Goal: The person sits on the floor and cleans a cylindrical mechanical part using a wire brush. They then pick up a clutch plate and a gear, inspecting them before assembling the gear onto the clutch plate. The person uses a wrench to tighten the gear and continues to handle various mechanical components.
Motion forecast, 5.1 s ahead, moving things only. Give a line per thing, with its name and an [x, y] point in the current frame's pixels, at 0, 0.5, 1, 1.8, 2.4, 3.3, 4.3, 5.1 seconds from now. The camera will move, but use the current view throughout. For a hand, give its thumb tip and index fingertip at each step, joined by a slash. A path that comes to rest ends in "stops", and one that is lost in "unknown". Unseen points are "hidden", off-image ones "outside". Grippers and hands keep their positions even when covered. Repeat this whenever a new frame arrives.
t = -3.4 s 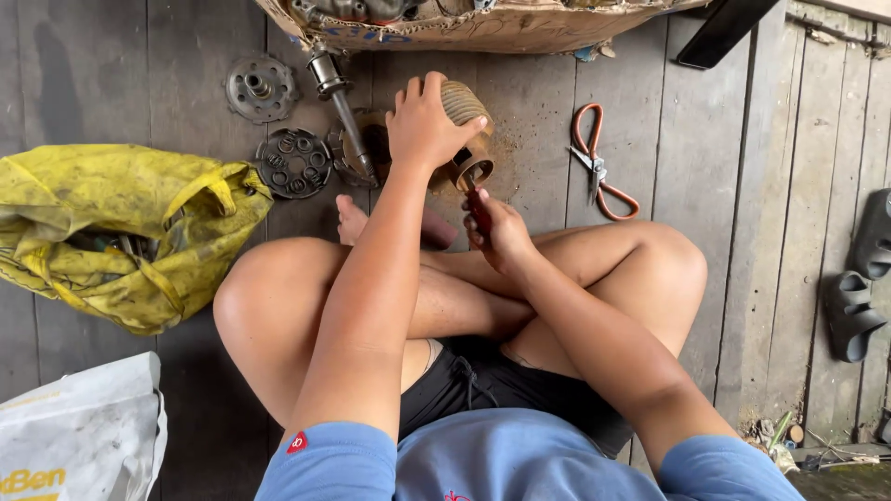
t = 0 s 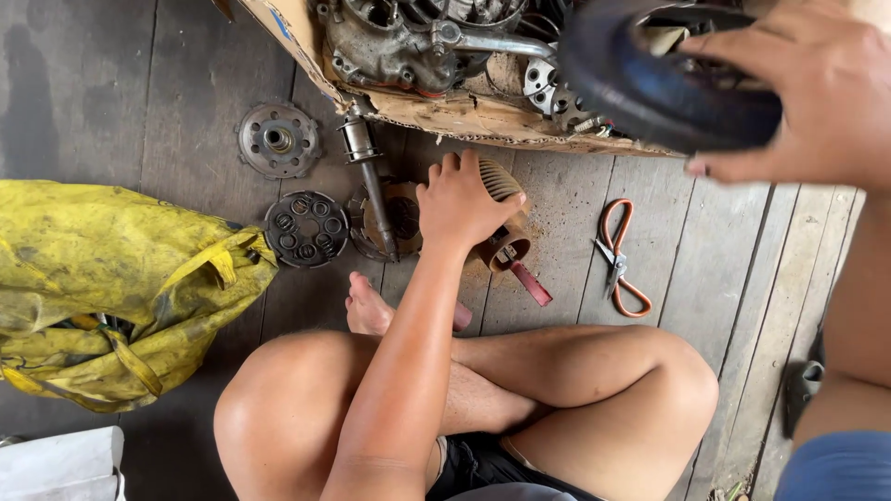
dark round metal drum cover: [671, 77] [558, 35] [477, 5] [477, 5] [477, 5] [477, 5] hidden hidden
small white and yellow parts carton: hidden [670, 73] [670, 73] [663, 66] [659, 74] [667, 280] [607, 216] [595, 216]
left hand: [523, 199]/[470, 165] [518, 203]/[469, 167] [524, 203]/[477, 164] [526, 207]/[480, 174] [533, 215]/[489, 177] [526, 223]/[483, 181] [513, 213]/[469, 174] [515, 216]/[475, 178]

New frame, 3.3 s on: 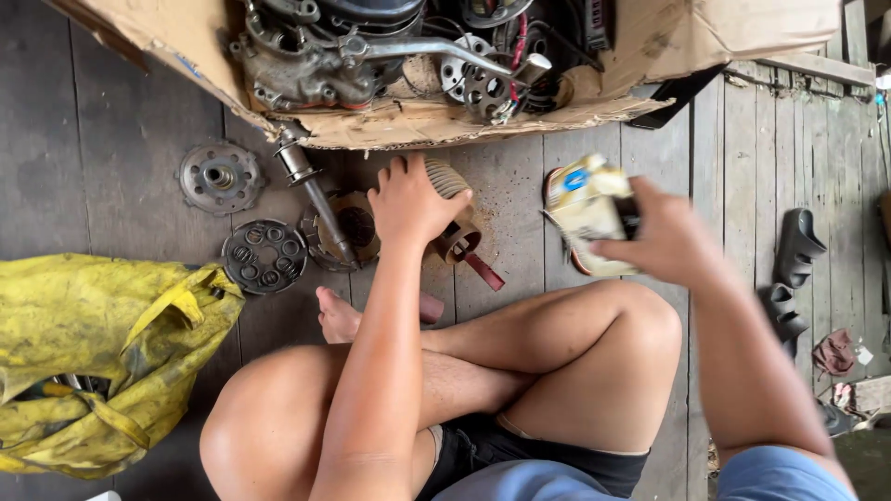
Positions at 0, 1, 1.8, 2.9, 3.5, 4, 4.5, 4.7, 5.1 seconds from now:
small white and yellow parts carton: [592, 212] [537, 174] [531, 179] [541, 188] stops
right hand: [599, 247]/[627, 195] [548, 175]/[542, 152] [542, 172]/[535, 165] [558, 202]/[550, 193] [551, 220]/[546, 198] [548, 225]/[542, 203] [562, 196]/[567, 175] [574, 196]/[575, 178] [547, 213]/[548, 190]

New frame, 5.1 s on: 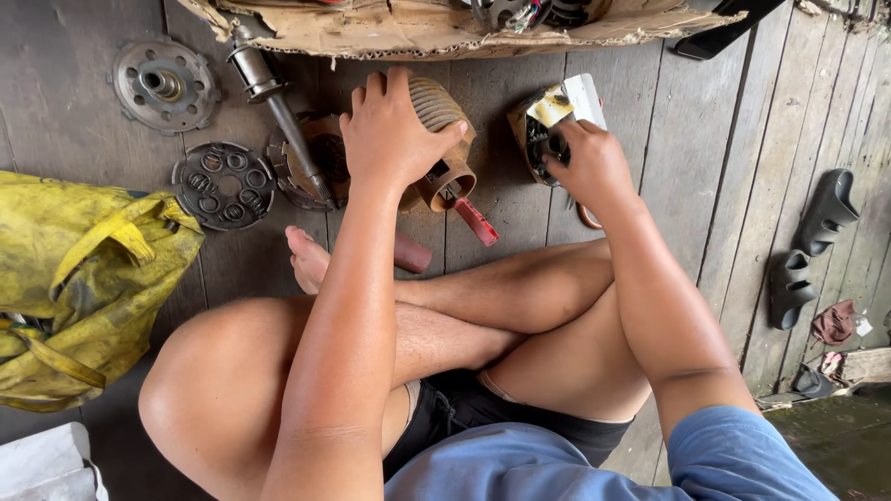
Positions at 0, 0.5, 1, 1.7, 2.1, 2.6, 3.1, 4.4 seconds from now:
rusty finned engine cylinder block: [439, 143] [442, 140] [440, 143] [446, 144] [441, 146] [406, 145] [362, 133] [362, 133]
small brass-colored bushing: [557, 143] [564, 144] [554, 148] [591, 132] [537, 145] [497, 102] [446, 48] [122, 83]
left hand: [458, 127]/[401, 79] [458, 123]/[402, 77] [463, 127]/[408, 79] [466, 131]/[410, 82] [469, 129]/[411, 75] [445, 117]/[406, 71] [371, 88]/[353, 91] [142, 90]/[120, 66]
right hand: [555, 159]/[559, 132] [557, 161]/[562, 141] [550, 163]/[554, 140] [577, 151]/[588, 116] [540, 159]/[537, 120] outside [473, 46]/outside [587, 167]/[602, 128]

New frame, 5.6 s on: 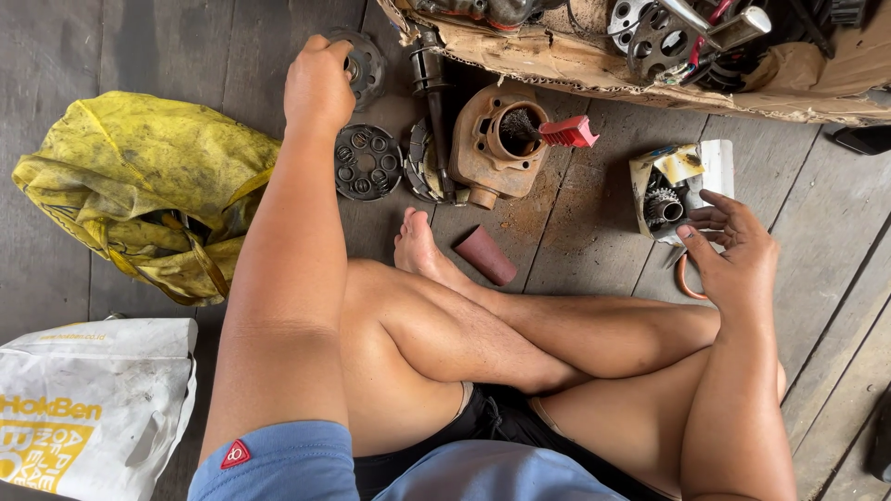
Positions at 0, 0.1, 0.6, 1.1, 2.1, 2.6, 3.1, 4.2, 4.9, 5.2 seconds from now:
small brass-colored bushing: hidden hidden hidden [346, 67] [367, 103] [367, 103] [367, 103] hidden hidden hidden
small steel gear with hub: [665, 207] [665, 207] [665, 207] [665, 207] [653, 203] [691, 258] [641, 284] [398, 115] [336, 81] [338, 84]
left hand: [337, 79]/[344, 50] [334, 86]/[348, 49] [334, 83]/[346, 55] [345, 91]/[340, 61] [508, 226]/[504, 176] [567, 263]/[577, 222] [622, 286]/[624, 273] [415, 143]/[409, 104] [342, 97]/[328, 66] [345, 102]/[336, 67]
right hand: [682, 233]/[703, 197] [680, 234]/[700, 198] [670, 237]/[688, 198] [672, 237]/[690, 197] [647, 213]/[667, 195] [734, 244]/[707, 242] [661, 243]/[638, 262] [689, 254]/[686, 229] [697, 233]/[699, 213] [687, 232]/[694, 212]

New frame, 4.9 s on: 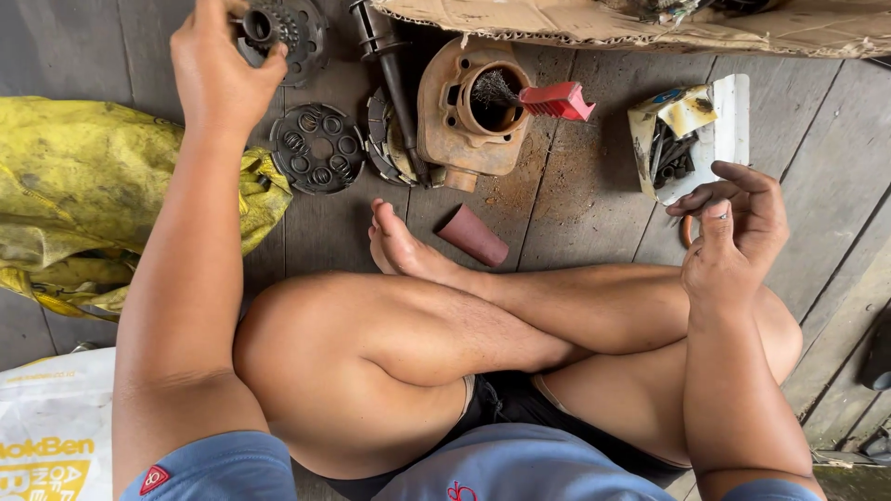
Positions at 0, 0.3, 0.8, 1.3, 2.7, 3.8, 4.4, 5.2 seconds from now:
small steel gear with hub: [263, 31] [268, 33] [270, 35] [276, 36] [566, 323] [572, 315] [581, 318] [571, 317]
left hand: [275, 50]/[246, 12] [282, 55]/[259, 10] [280, 59]/[267, 9] [289, 63]/[268, 8] [572, 362]/[588, 303] [574, 342]/[599, 302] [604, 352]/[619, 282] [565, 273]/[578, 287]
right hand: [717, 200]/[721, 171] [705, 198]/[714, 170] [686, 202]/[693, 176] [678, 204]/[688, 180] [588, 330]/[599, 313] [598, 336]/[605, 329] [602, 340]/[633, 306] [569, 334]/[584, 303]

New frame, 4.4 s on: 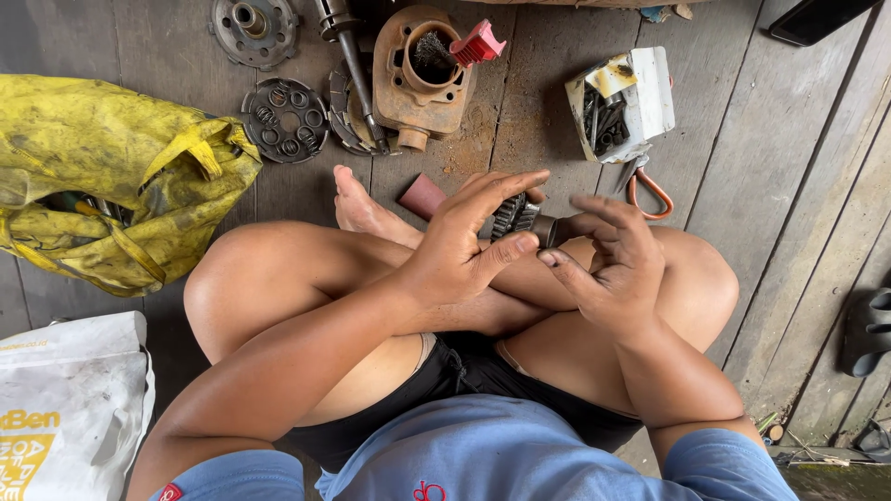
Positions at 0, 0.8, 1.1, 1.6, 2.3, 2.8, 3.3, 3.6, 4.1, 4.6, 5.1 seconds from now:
small brass-colored bushing: hidden hidden hidden hidden hidden hidden hidden hidden [265, 7] [344, 139] [460, 335]
small steel gear with hub: [522, 223] [515, 235] [525, 237] [521, 228] [515, 214] [538, 197] [525, 204] [554, 186] [541, 169] [529, 175] [549, 202]
round perforated clutch plate with hub: [253, 25] [253, 25] [253, 25] [253, 25] [253, 25] [253, 25] [253, 25] [253, 25] [280, 13] [380, 192] [469, 335]
left hand: [536, 237]/[546, 174] [509, 190]/[524, 208] [525, 197]/[538, 213] [530, 241]/[543, 246] [502, 163]/[525, 159] [536, 197]/[532, 205] [511, 217]/[500, 211] [301, 71]/[286, 38] [271, 25]/[249, 5] [368, 212]/[358, 186] [465, 350]/[459, 316]
right hand: [546, 250]/[569, 213] [516, 249]/[528, 220] [633, 252]/[598, 131] [549, 276]/[478, 211] [522, 217]/[521, 192] [554, 202]/[545, 182] [531, 216]/[531, 188] [571, 200]/[564, 166] [560, 191]/[556, 157] [535, 176]/[540, 160] [540, 209]/[550, 169]

